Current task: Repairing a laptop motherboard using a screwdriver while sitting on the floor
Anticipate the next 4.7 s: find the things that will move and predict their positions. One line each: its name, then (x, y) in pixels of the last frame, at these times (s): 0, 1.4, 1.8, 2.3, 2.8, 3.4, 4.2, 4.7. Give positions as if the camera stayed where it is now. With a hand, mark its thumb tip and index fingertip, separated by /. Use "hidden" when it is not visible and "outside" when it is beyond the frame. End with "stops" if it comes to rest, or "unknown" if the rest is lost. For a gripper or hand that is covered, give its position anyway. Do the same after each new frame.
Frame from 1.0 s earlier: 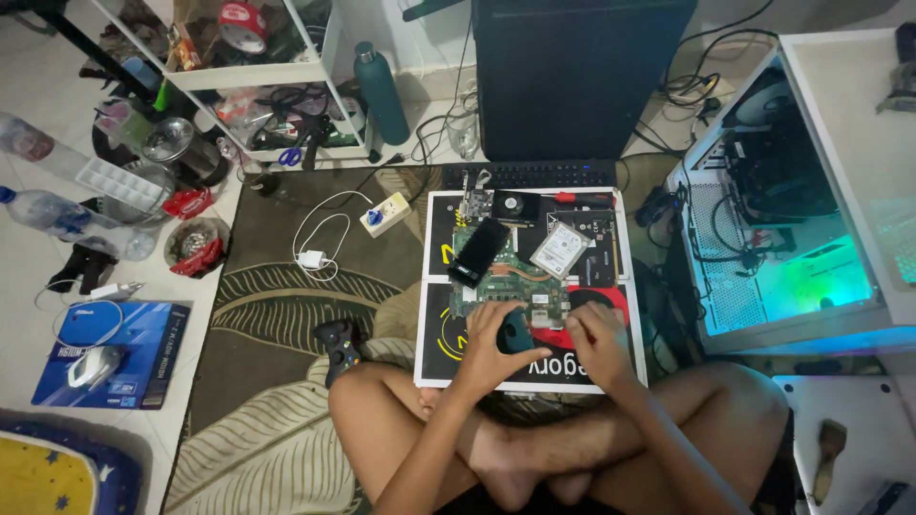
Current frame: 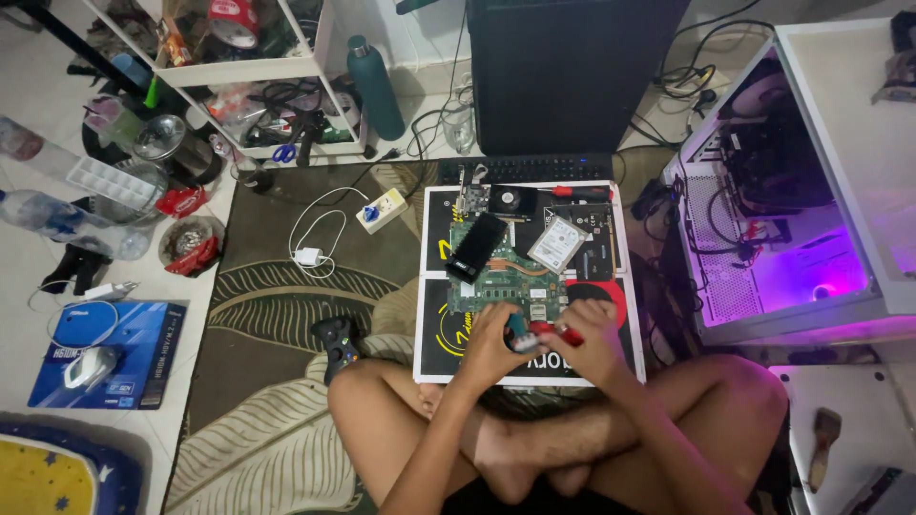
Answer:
small red-handled brush: (551, 336) (556, 329) (562, 313) (565, 314) (552, 331) (558, 321) stops
right hand: (539, 334)/(560, 331) (550, 318)/(565, 326) (558, 310)/(581, 311) (564, 307)/(581, 321) (542, 327)/(565, 328) (554, 319)/(574, 325) stops

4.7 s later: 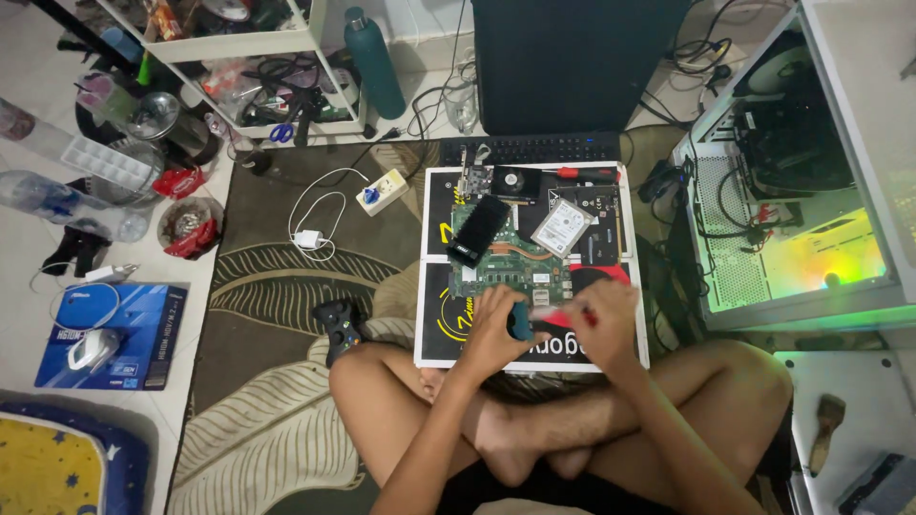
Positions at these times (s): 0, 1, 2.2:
teal smartphone: (520, 320) (519, 318) (501, 297)
small red-handled brush: (564, 310) (552, 323) (545, 307)
left hand: (546, 342)/(528, 307) (550, 340)/(526, 304) (500, 291)/(502, 278)
right hand: (562, 303)/(578, 309) (540, 320)/(564, 320) (566, 310)/(555, 301)

